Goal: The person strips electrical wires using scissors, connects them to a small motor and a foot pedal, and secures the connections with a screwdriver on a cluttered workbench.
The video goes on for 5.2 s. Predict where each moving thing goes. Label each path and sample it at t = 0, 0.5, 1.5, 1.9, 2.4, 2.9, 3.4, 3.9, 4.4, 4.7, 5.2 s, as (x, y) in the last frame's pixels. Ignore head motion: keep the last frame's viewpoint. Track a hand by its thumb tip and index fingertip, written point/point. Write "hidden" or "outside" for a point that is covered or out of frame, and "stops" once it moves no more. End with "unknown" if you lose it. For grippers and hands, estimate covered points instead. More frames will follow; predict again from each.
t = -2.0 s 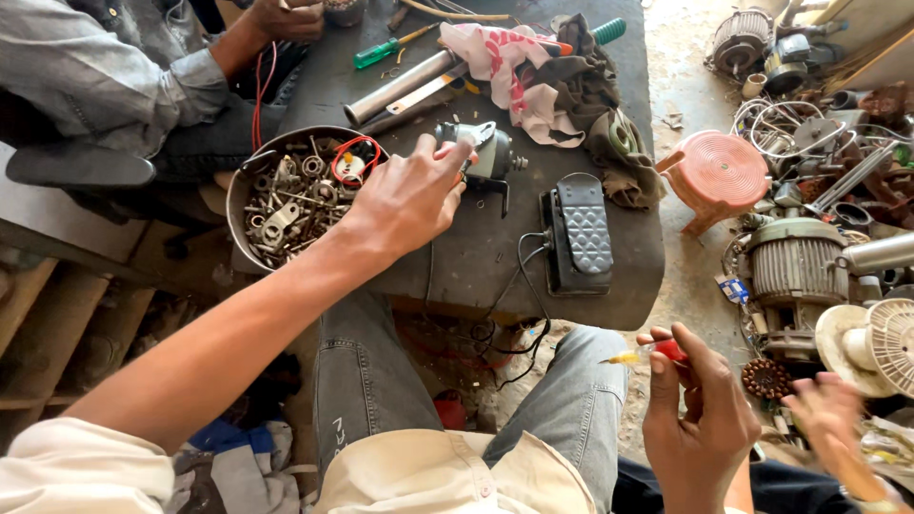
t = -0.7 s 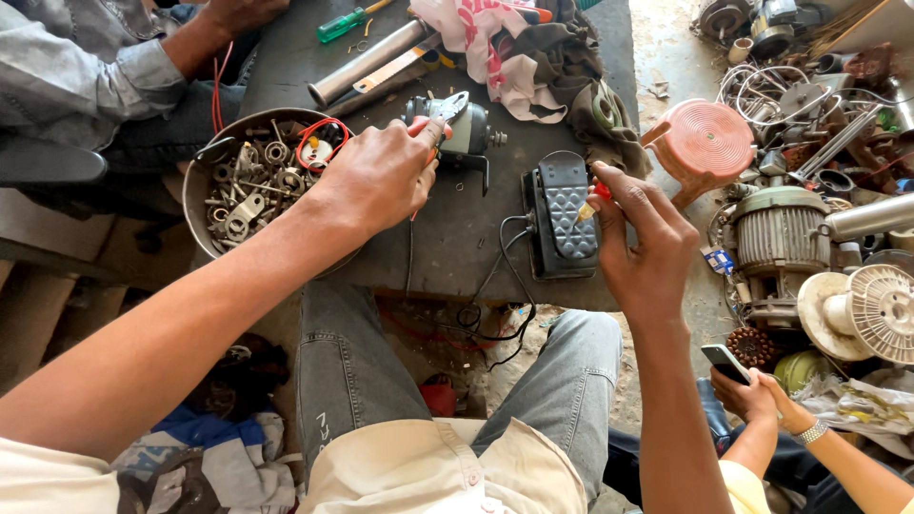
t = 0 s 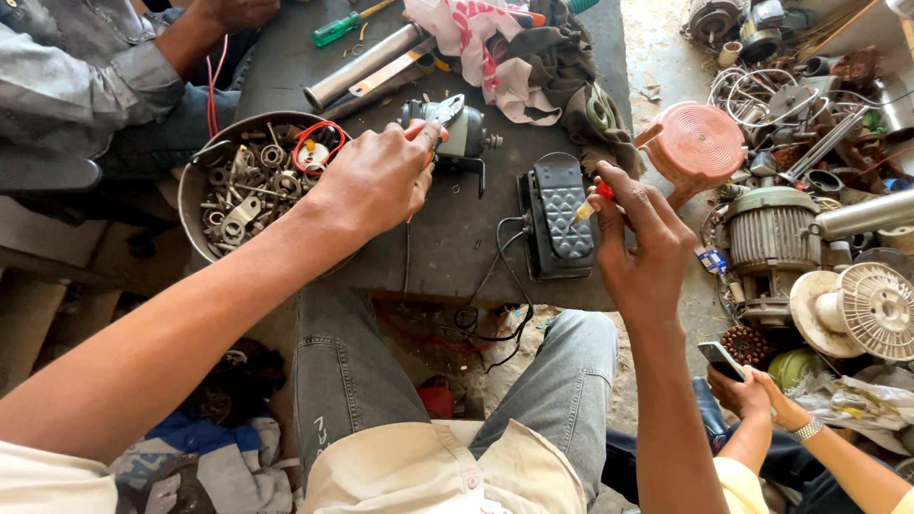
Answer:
small red and yellow screwdriver: (591, 204) (595, 207) (593, 208) (596, 206) (597, 148) (582, 171) stops
right hand: (599, 198)/(604, 163) (604, 200)/(612, 168) (603, 204)/(609, 170) (604, 205)/(610, 171) (606, 159)/(619, 148) (598, 245)/(607, 214) (565, 277)/(579, 245) (561, 273)/(569, 250) stops

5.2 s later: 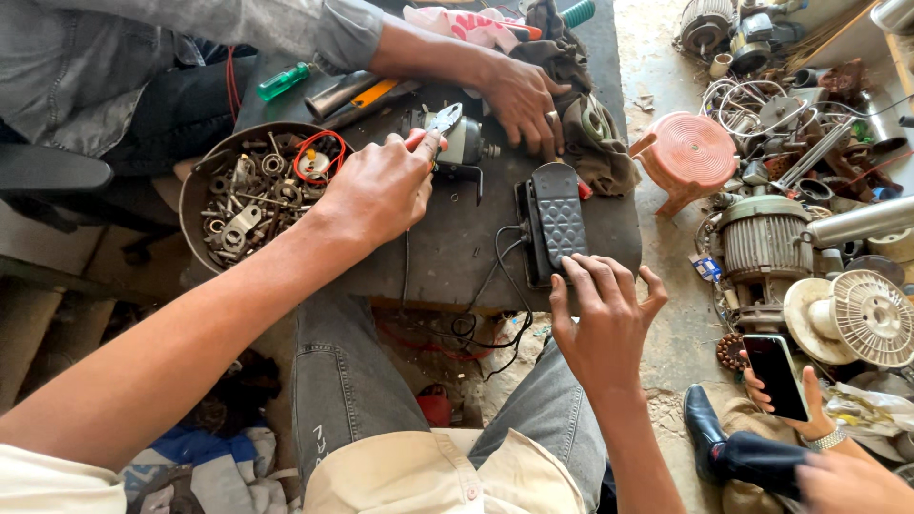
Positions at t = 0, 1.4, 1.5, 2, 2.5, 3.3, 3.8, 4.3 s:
right hand: (556, 281)/(565, 259) (554, 279)/(569, 251) (545, 274)/(570, 239) (516, 280)/(557, 233) (517, 276)/(558, 231) (513, 286)/(558, 237) (519, 285)/(562, 236) (526, 299)/(565, 257)

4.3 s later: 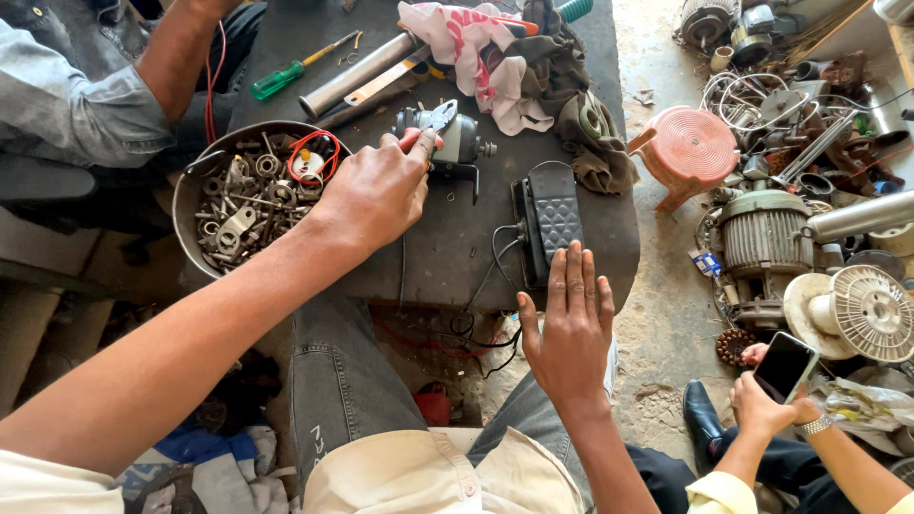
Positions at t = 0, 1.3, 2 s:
black power cord: (513, 331) (521, 342) (509, 349)
right hand: (524, 297)/(563, 254) (523, 316)/(535, 312) (493, 355)/(507, 343)

